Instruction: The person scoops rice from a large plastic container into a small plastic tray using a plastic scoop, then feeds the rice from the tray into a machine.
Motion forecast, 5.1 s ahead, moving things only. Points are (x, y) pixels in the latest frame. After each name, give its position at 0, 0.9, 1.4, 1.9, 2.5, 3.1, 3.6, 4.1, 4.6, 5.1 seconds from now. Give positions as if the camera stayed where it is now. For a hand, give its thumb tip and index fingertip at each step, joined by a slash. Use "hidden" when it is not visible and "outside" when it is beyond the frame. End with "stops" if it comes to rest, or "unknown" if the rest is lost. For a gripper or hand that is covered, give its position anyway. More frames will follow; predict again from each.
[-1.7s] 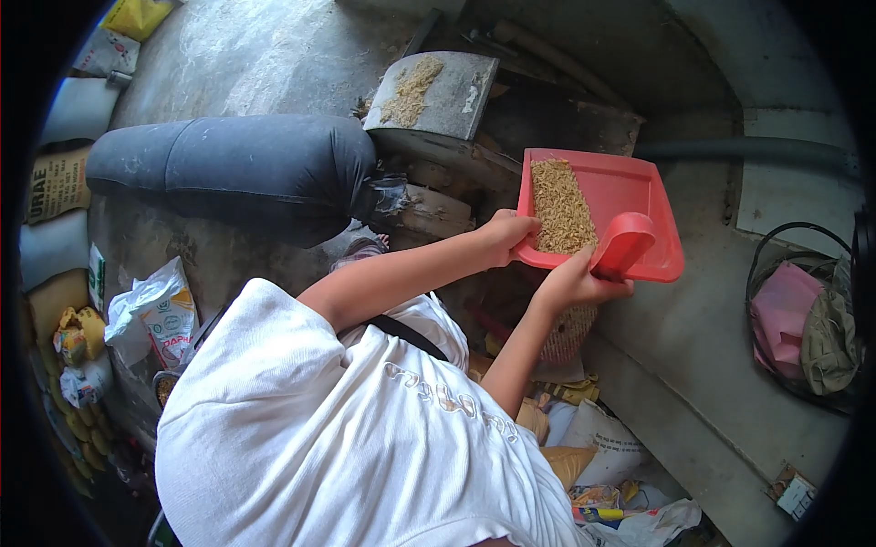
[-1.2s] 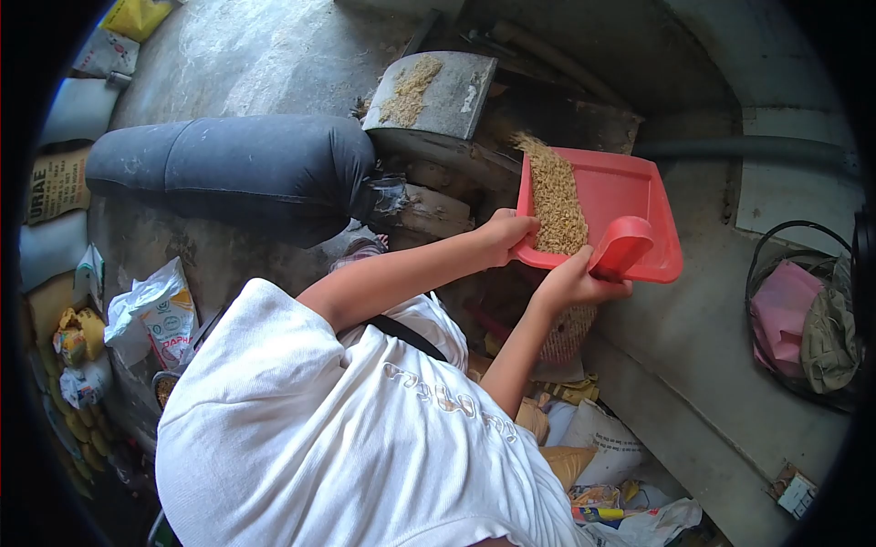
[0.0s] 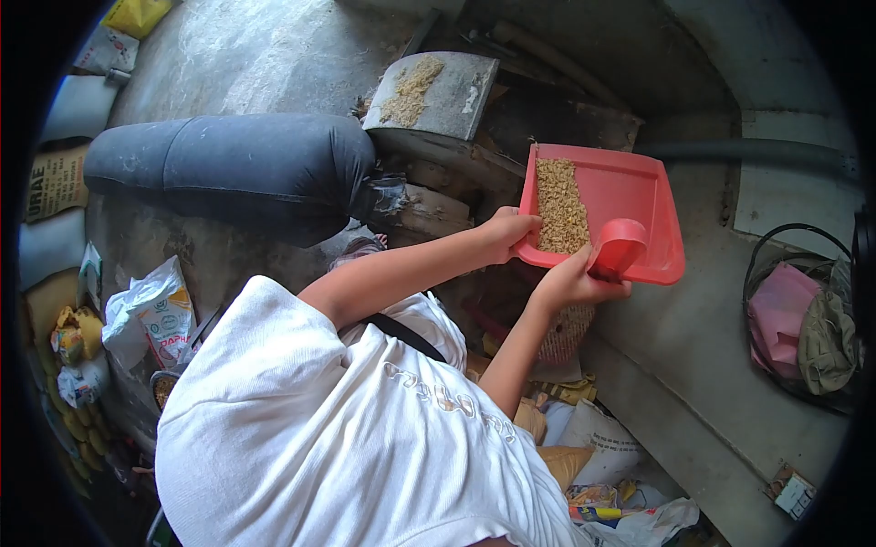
right hand: (595, 247)/(619, 265) (596, 243)/(619, 258) (595, 246)/(620, 260) (595, 244)/(619, 260) (595, 241)/(619, 257) (594, 241)/(620, 253) (596, 235)/(621, 249) stops

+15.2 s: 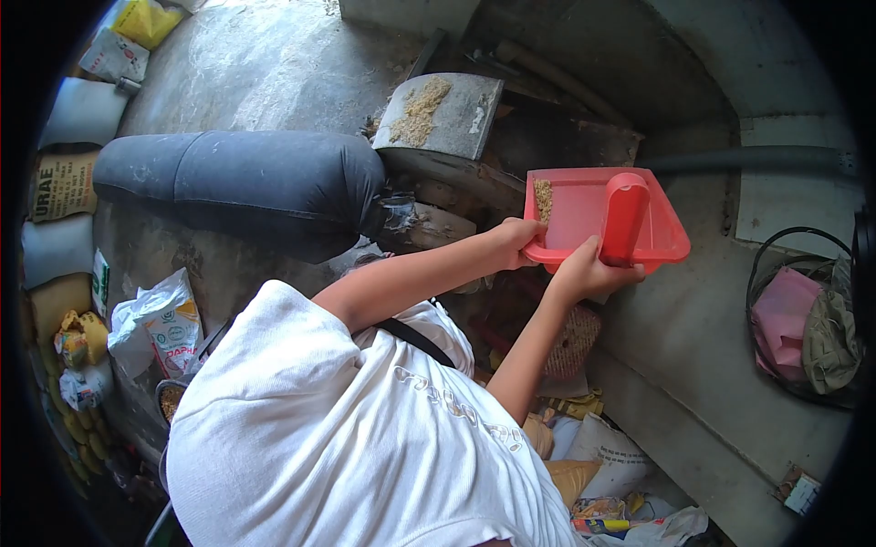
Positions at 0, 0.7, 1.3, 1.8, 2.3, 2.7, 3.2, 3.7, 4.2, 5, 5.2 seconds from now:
red plastic dustpan: (602, 216) (601, 215) (602, 215) (605, 216) (605, 215) (605, 217) (606, 218) (605, 224) (586, 281) (474, 295) (436, 280)
left hand: (545, 230)/(547, 233) (542, 229)/(544, 230) (544, 230)/(547, 232) (546, 229)/(549, 232) (546, 227)/(548, 229) (547, 229)/(549, 231) (546, 231)/(549, 232) (544, 234)/(546, 241) (470, 262)/(463, 265) (359, 300)/(363, 299) (362, 323)/(361, 323)
right hand: (605, 229)/(635, 250) (606, 226)/(634, 246) (602, 233)/(638, 244) (604, 231)/(639, 243) (609, 225)/(638, 243) (609, 226)/(639, 244) (607, 234)/(639, 246) (604, 260)/(634, 272) (599, 351)/(618, 342) (505, 318)/(529, 312) (475, 296)/(498, 281)

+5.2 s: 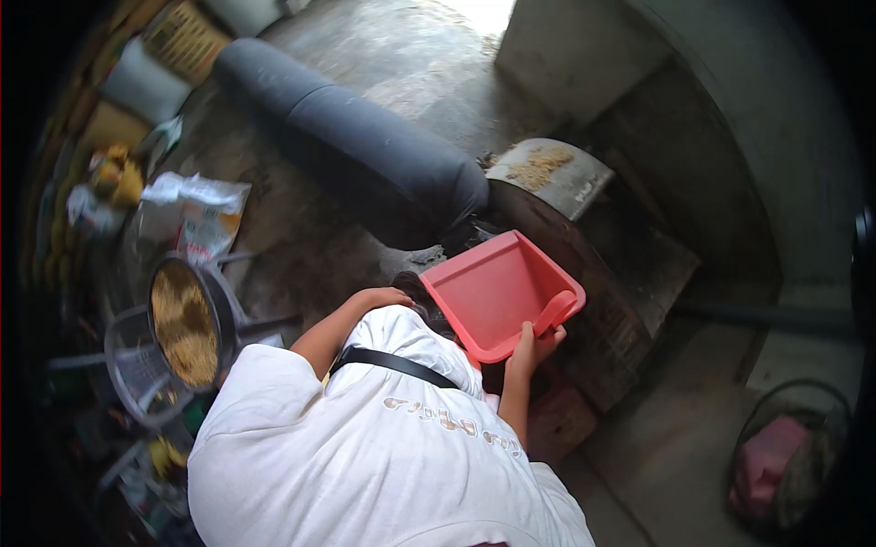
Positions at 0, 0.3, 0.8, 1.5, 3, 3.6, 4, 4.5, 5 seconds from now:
red plastic dustpan: (502, 295) (467, 299) (358, 277) (187, 289) (116, 364) (127, 362) (135, 366) (169, 378) (180, 378)
left hand: (414, 305)/(409, 307) (378, 312)/(379, 315) (293, 313)/(307, 316) (184, 342)/(177, 343) (111, 367)/(121, 375) (126, 356)/(131, 364) (127, 390)/(138, 387) (167, 395)/(173, 408) (183, 393)/(186, 403)
right hand: (528, 323)/(551, 320) (498, 302)/(521, 297) (398, 267)/(416, 263) (195, 279)/(203, 261) (158, 285)/(162, 280) (157, 299)/(161, 294) (157, 309)/(160, 304) (158, 320)/(160, 316) unknown

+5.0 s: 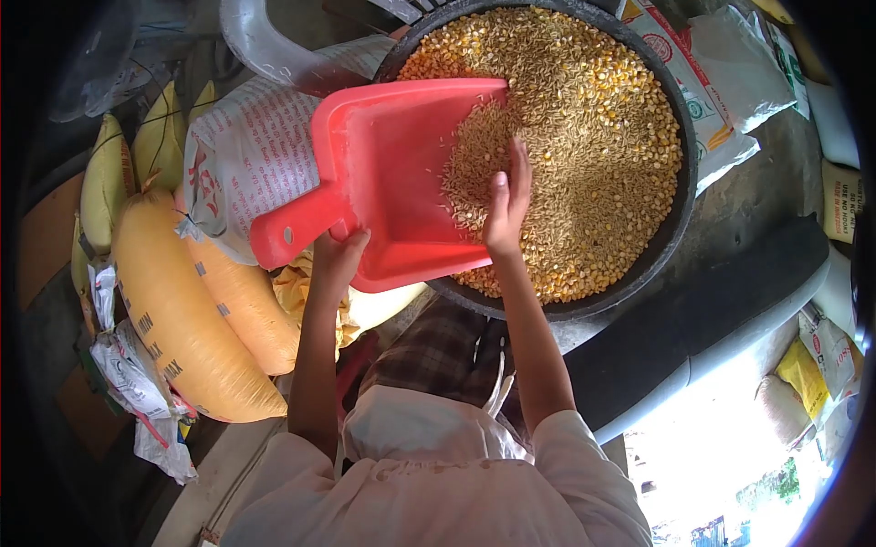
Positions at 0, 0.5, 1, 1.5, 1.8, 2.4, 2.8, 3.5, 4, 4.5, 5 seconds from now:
red plastic dustpan: (407, 183) (405, 182) (403, 182) (401, 182) (398, 182) (397, 181) (394, 181) (378, 196) (470, 190) (514, 211) (623, 436)
left hand: (363, 228)/(344, 203) (364, 229)/(336, 199) (364, 229)/(334, 198) (364, 230)/(333, 198) (362, 227)/(339, 200) (360, 229)/(332, 199) (360, 228)/(344, 206) (327, 272)/(304, 231) (373, 279)/(372, 218) (393, 300)/(391, 245) (508, 445)/(525, 420)

